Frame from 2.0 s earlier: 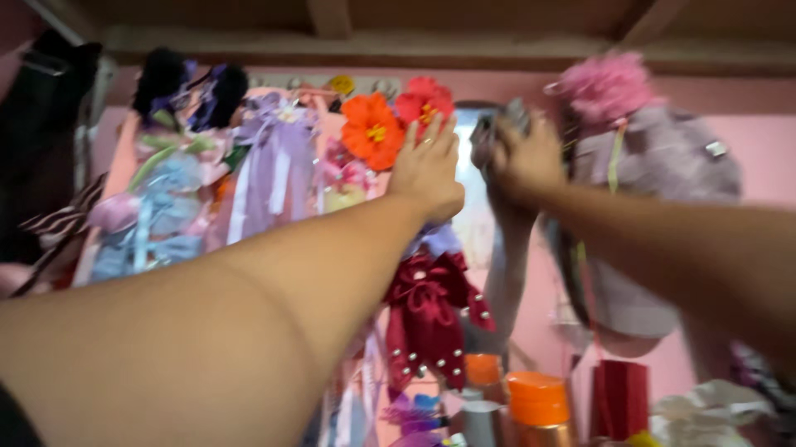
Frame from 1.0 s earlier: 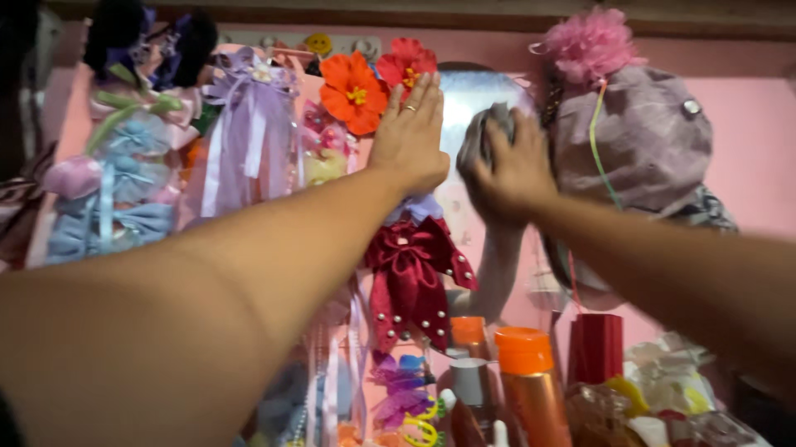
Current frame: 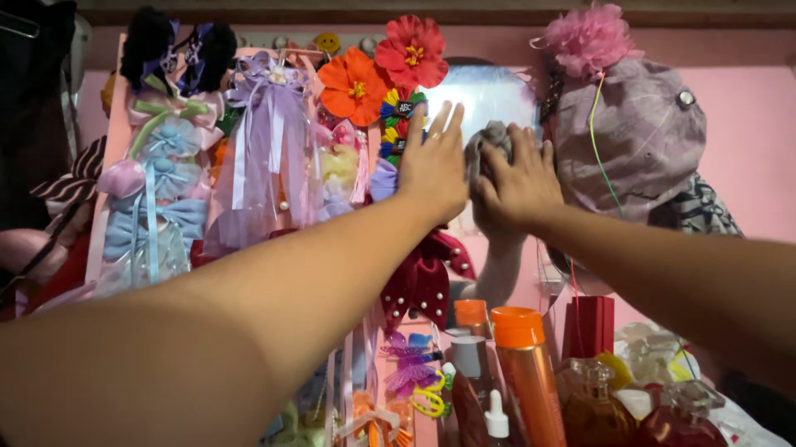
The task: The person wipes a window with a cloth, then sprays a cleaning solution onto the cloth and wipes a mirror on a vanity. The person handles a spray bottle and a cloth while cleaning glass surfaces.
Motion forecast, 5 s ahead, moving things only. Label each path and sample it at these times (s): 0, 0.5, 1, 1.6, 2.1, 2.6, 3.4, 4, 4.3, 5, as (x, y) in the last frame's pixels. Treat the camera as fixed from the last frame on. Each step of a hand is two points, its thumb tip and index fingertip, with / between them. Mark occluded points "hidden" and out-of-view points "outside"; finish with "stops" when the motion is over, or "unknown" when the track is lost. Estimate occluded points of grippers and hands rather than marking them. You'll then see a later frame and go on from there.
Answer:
gray cloth: (493, 155) (503, 150) (451, 208) (427, 168) (441, 147) (400, 241) (393, 230) (380, 263) (415, 136) hidden
pink hanging organizer with hair bows: (267, 242) (224, 233) (174, 223) (151, 237) (128, 220) (122, 227) (120, 221) (114, 221) (123, 227) (126, 236)
left hand: (456, 168)/(452, 125) (404, 186)/(410, 150) (388, 182)/(393, 130) (389, 190)/(381, 133) (375, 188)/(368, 130) (373, 190)/(360, 129) (367, 192)/(353, 133) (363, 193)/(348, 135) (370, 196)/(354, 136) (372, 198)/(358, 137)
right hand: (481, 182)/(488, 141) (484, 172)/(497, 126) (438, 244)/(421, 197) (397, 194)/(396, 154) (426, 158)/(434, 123) (392, 264)/(370, 235) (401, 254)/(374, 239) (384, 293)/(345, 277) (404, 154)/(399, 129) unknown

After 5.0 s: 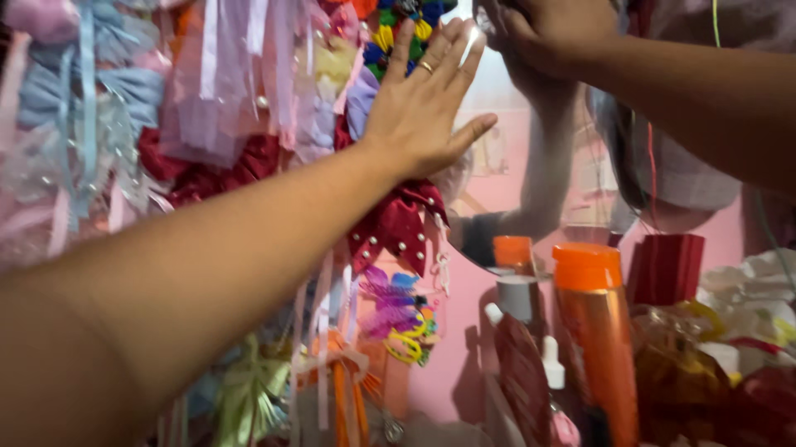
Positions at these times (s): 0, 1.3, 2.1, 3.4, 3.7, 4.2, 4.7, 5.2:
gray cloth: hidden hidden (552, 190) (519, 146) (517, 54) (485, 137) (540, 135) (590, 80)
pink hanging organizer with hair bows: (234, 164) (252, 161) (274, 158) (219, 151) (205, 160) (216, 159) (217, 147) (204, 148)
left hand: (491, 116)/(475, 35) (508, 115)/(491, 35) (502, 119)/(507, 39) (473, 114)/(461, 36) (463, 118)/(448, 41) (467, 118)/(455, 39) (480, 110)/(471, 34) (508, 110)/(513, 41)

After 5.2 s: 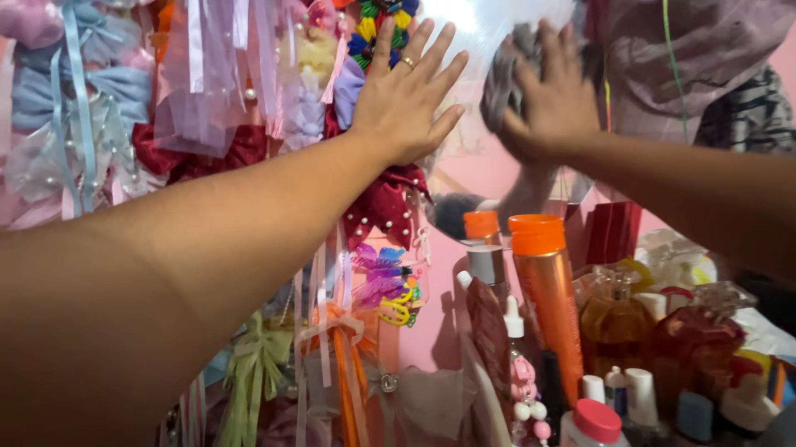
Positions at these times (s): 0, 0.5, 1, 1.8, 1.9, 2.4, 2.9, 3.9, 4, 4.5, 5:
gray cloth: (525, 81) (625, 195) (759, 190) outside hidden outside outside outside outside outside outside
pink hanging organizer with hair bows: (226, 149) (294, 198) (494, 275) hidden hidden hidden hidden hidden hidden hidden hidden
left hand: (462, 107)/(464, 49) (531, 155)/(544, 106) (688, 209)/(692, 141) outside unknown
right hand: (503, 112)/(511, 44) (617, 259)/(582, 176) (788, 234)/(745, 168) unknown

